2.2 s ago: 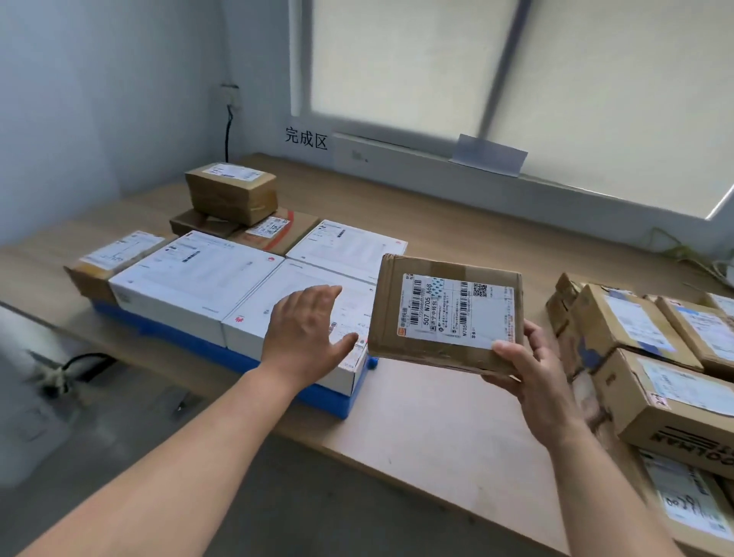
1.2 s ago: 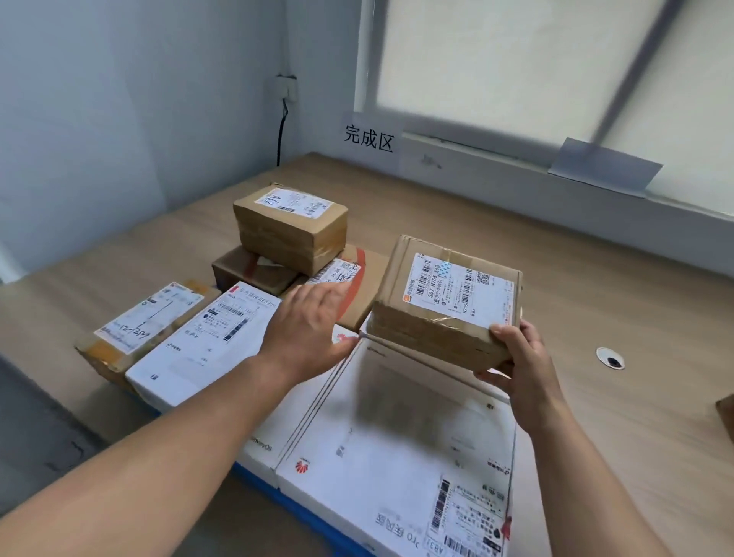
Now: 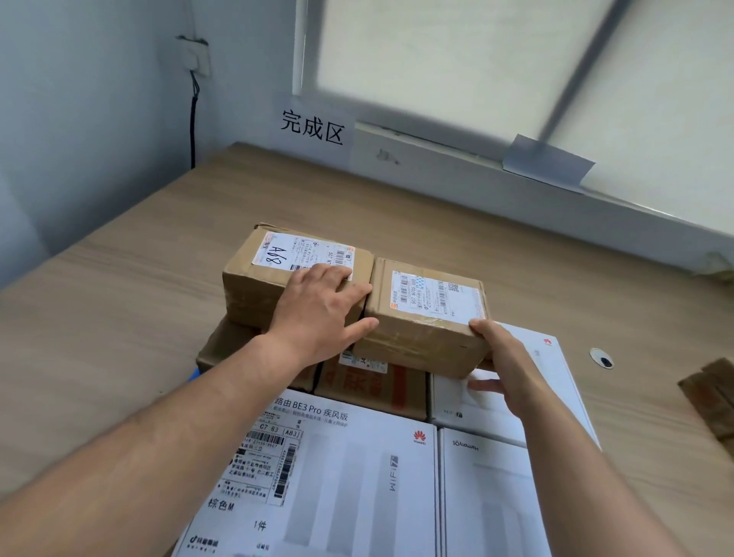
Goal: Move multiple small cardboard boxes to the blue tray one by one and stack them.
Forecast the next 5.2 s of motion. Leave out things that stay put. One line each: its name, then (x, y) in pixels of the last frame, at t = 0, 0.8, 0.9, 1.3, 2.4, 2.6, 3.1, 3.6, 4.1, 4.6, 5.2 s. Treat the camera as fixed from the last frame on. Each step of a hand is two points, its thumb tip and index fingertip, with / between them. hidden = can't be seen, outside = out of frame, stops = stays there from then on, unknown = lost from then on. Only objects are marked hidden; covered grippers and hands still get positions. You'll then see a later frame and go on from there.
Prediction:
left hand: (379, 313)/(370, 272) (445, 331)/(434, 292) (466, 359)/(454, 321) (631, 541)/(581, 494) outside outside outside outside outside outside outside
right hand: (472, 322)/(463, 328) (535, 367)/(539, 348) (554, 389)/(556, 366) outside/(705, 513) outside outside outside outside outside outside outside

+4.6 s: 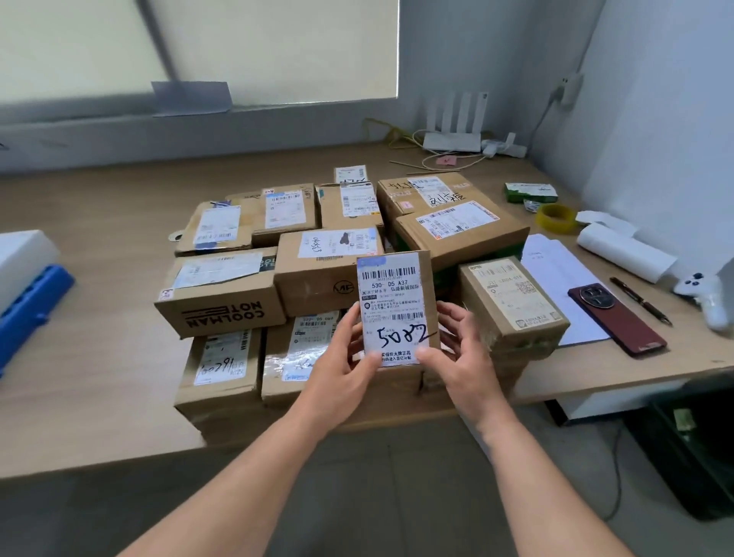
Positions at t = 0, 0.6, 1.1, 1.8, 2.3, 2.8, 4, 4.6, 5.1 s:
small box marked 5082: (397, 309) (207, 307) outside outside outside outside stops
left hand: (378, 350)/(363, 300) (155, 346)/(148, 301) outside outside outside outside outside outside outside
right hand: (411, 347)/(431, 306) (198, 362)/(226, 298) outside outside outside outside outside outside outside/(22, 290)

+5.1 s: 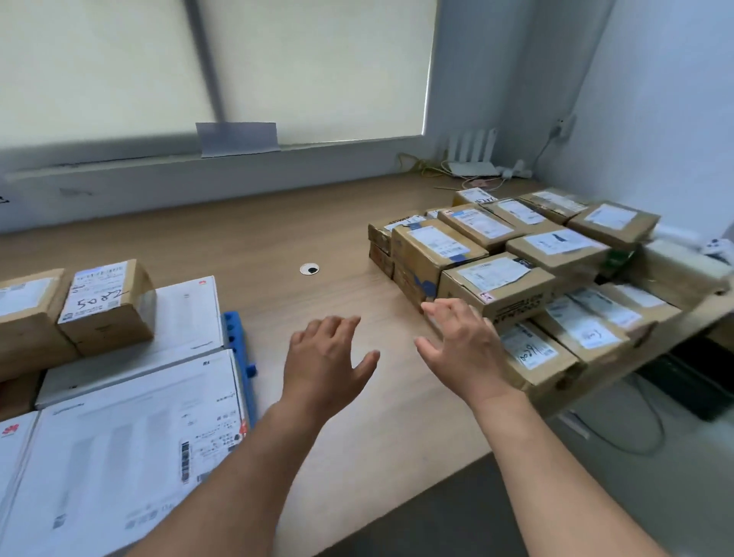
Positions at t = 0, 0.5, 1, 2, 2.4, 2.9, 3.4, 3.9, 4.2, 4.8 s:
small box with beige label: (684, 270) (684, 270) (684, 270) (684, 270) (684, 270) (698, 268) (733, 254) (715, 256) (699, 278) (581, 368)
left hand: (379, 351)/(355, 325) (604, 367)/(574, 316) (721, 348)/(688, 306) (710, 265)/(669, 247) (726, 260)/(678, 249) (728, 274)/(692, 256) outside/(718, 254) (724, 289)/(656, 269) (638, 340)/(595, 314) (521, 444)/(465, 421)
right hand: (420, 338)/(425, 306) (624, 372)/(635, 342) outside (731, 262)/(733, 239) (717, 254)/(707, 245) (721, 268)/(697, 260) outside outside/(708, 242) (723, 306)/(678, 260) (589, 392)/(555, 333)

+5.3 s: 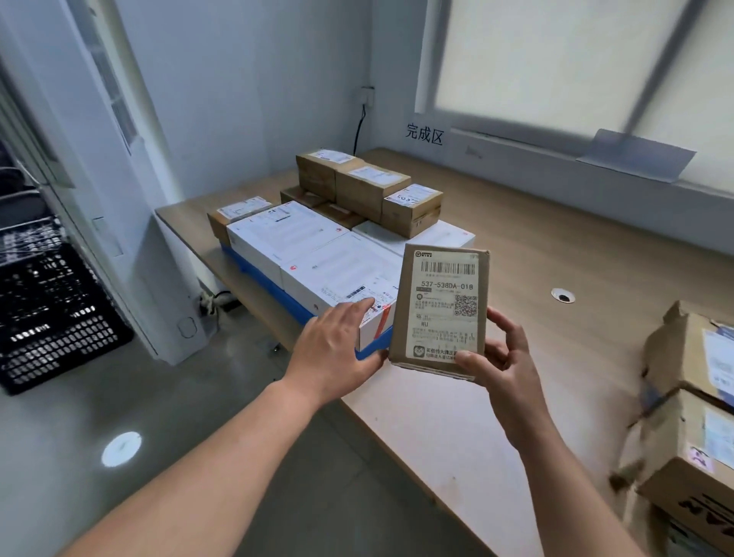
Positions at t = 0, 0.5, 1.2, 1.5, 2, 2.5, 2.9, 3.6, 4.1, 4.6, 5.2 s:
small box with beige label: (442, 310) (456, 258) (450, 221) (449, 213) (445, 216) stops
COOLMAN NOTE cardboard box: (690, 465) (690, 465) (690, 465) (690, 465) (690, 465) (690, 465) (690, 465) (690, 465) (690, 465) outside outside
left hand: (388, 344)/(373, 288) (404, 282)/(395, 240) (409, 217)/(413, 187) (417, 214)/(425, 185) (417, 215)/(427, 195) (418, 209)/(428, 188) (444, 226)/(452, 222) (519, 312)/(517, 311) (685, 431)/(666, 396) (720, 447)/(691, 413) (696, 477)/(680, 414)
right hand: (458, 358)/(481, 309) (463, 284)/(484, 257) (451, 230)/(472, 222) (450, 220)/(471, 217) (450, 221)/(452, 229) (457, 213)/(477, 223) (487, 249)/(501, 241) (597, 337)/(610, 325) outside outside outside

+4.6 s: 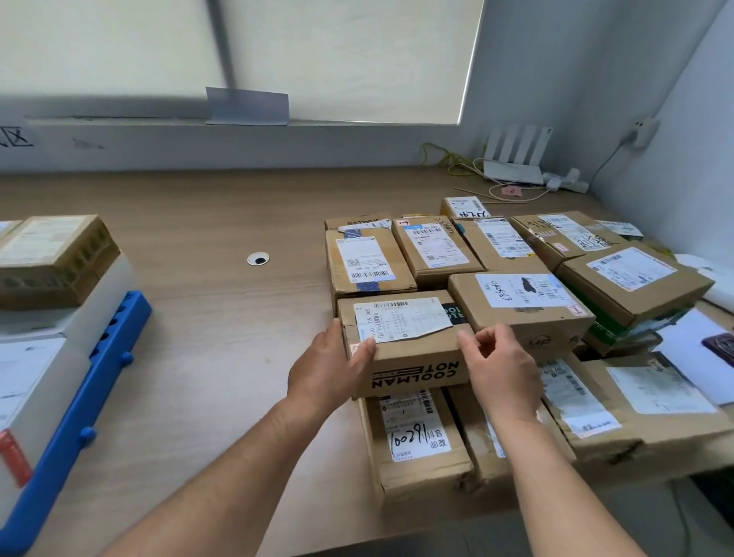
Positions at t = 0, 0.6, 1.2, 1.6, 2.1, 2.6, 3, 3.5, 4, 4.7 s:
COOLMAN NOTE cardboard box: (406, 340) (411, 350) (257, 367) outside outside outside outside outside outside outside
left hand: (368, 333)/(350, 317) (366, 368)/(341, 326) (182, 412)/(153, 344) outside outside outside outside outside outside outside
right hand: (464, 329)/(479, 341) (451, 376)/(466, 345) (297, 433)/(335, 342) outside/(64, 390) outside outside outside outside outside outside

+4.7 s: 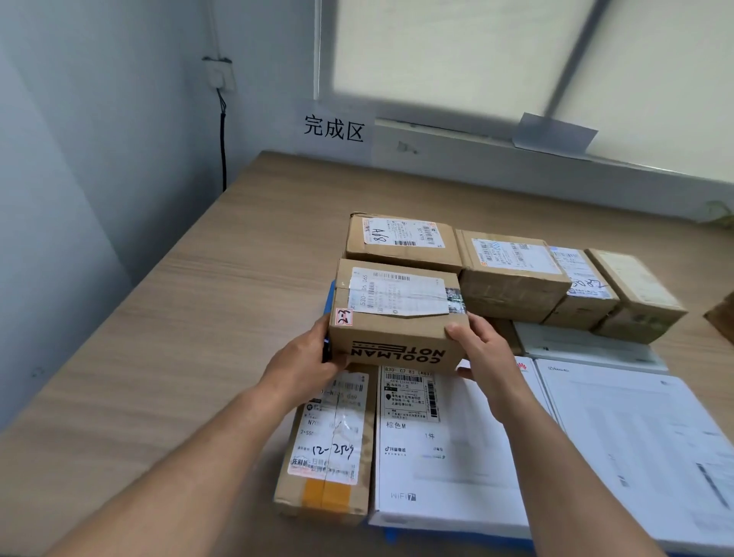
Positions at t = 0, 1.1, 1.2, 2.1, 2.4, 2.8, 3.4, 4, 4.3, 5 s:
long box with orange tape: (329, 440) (334, 432) (333, 432) (345, 454) (345, 454) (345, 454) hidden hidden hidden hidden
left hand: (347, 354)/(343, 310) (337, 368)/(319, 352) (338, 369)/(315, 346) (365, 321)/(321, 270) (447, 358)/(407, 308) (711, 501)/(666, 450) outside outside outside outside
right hand: (448, 323)/(447, 310) (445, 323)/(442, 314) (446, 323)/(441, 314) (471, 318)/(485, 303) (548, 361)/(551, 330) outside outside outside outside outside

